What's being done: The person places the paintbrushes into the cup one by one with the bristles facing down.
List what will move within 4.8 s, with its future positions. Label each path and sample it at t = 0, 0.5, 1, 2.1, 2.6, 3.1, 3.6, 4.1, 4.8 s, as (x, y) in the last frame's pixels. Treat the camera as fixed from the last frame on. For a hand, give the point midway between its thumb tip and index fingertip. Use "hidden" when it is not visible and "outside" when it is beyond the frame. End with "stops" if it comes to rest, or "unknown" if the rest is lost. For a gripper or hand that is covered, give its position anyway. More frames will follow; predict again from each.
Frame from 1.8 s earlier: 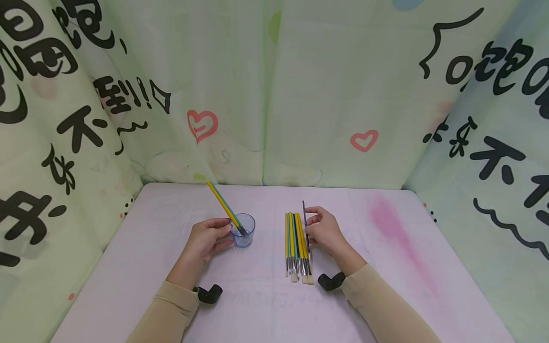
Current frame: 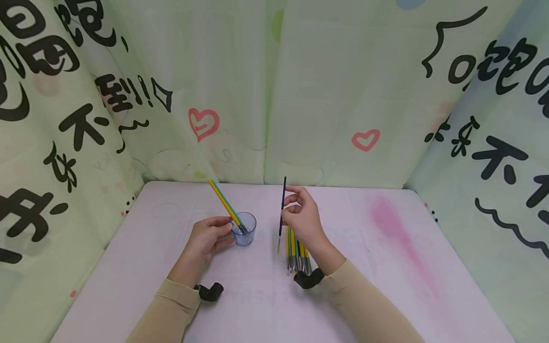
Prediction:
thin dark paintbrush: (281, 213) (274, 209) (269, 206) (261, 195) (255, 197) (251, 201) (248, 204) (246, 205) (235, 208)
right hand: (291, 199) (284, 194) (279, 190) (273, 180) (265, 181) (259, 187) (255, 190) (252, 193) (254, 197)

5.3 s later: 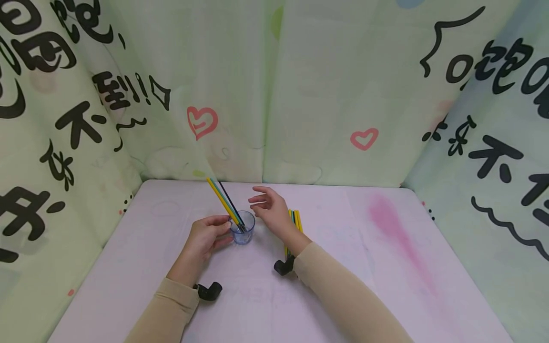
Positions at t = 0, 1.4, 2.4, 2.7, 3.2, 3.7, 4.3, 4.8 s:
right hand: (260, 197) (276, 201) (292, 206) (297, 208) (304, 210) (310, 215) (311, 221) (309, 225)

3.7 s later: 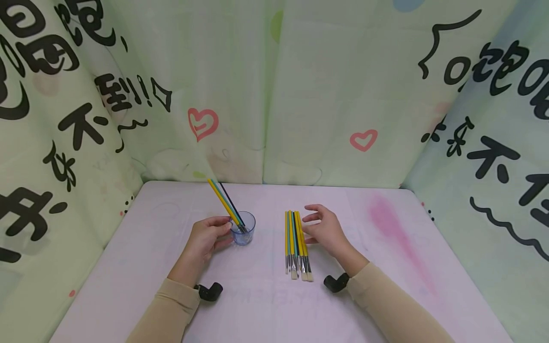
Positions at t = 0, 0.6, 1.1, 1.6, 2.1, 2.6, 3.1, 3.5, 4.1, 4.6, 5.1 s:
yellow flat paintbrush: (304, 246) (304, 246) (304, 246) (304, 246) (304, 245) (305, 246) (307, 245) (307, 244) (307, 239) (306, 234) (302, 229)
right hand: (310, 216) (311, 222) (310, 225) (308, 228) (308, 229) (308, 230) (309, 229) (310, 227) (310, 222) (310, 217) (308, 213)

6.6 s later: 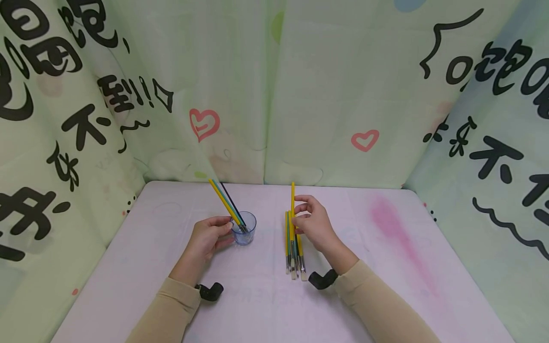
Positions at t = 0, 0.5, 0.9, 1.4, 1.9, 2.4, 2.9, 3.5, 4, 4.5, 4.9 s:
yellow flat paintbrush: (293, 222) (287, 217) (283, 214) (278, 209) (273, 206) (269, 203) (263, 196) (256, 192) (252, 195) (247, 198) (243, 201)
right hand: (299, 207) (295, 203) (291, 198) (287, 194) (283, 192) (278, 189) (274, 183) (267, 179) (261, 180) (254, 187) (251, 191)

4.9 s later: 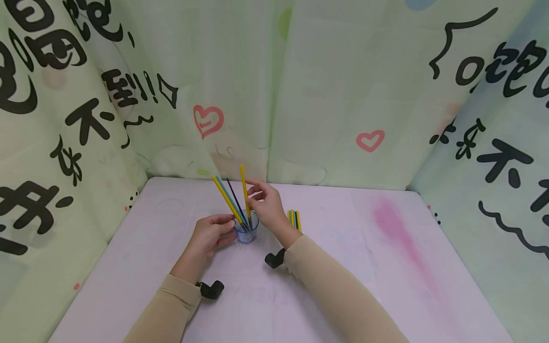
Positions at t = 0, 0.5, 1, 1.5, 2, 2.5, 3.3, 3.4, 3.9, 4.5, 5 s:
right hand: (254, 189) (257, 196) (265, 197) (273, 200) (282, 205) (290, 208) (305, 214) (306, 215) (311, 218) (308, 224) (308, 226)

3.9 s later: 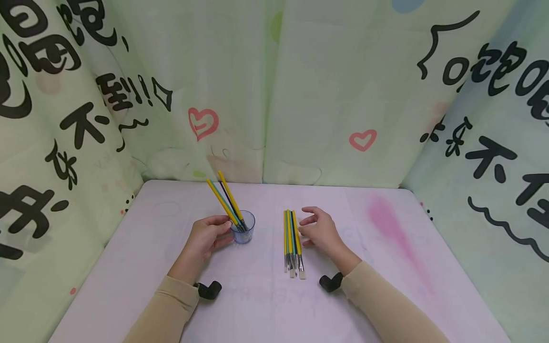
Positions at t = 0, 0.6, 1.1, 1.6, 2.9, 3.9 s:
yellow flat paintbrush: (298, 244) (298, 244) (298, 245) (299, 244) (299, 235) (292, 223)
right hand: (307, 217) (304, 223) (303, 225) (304, 225) (303, 215) (298, 204)

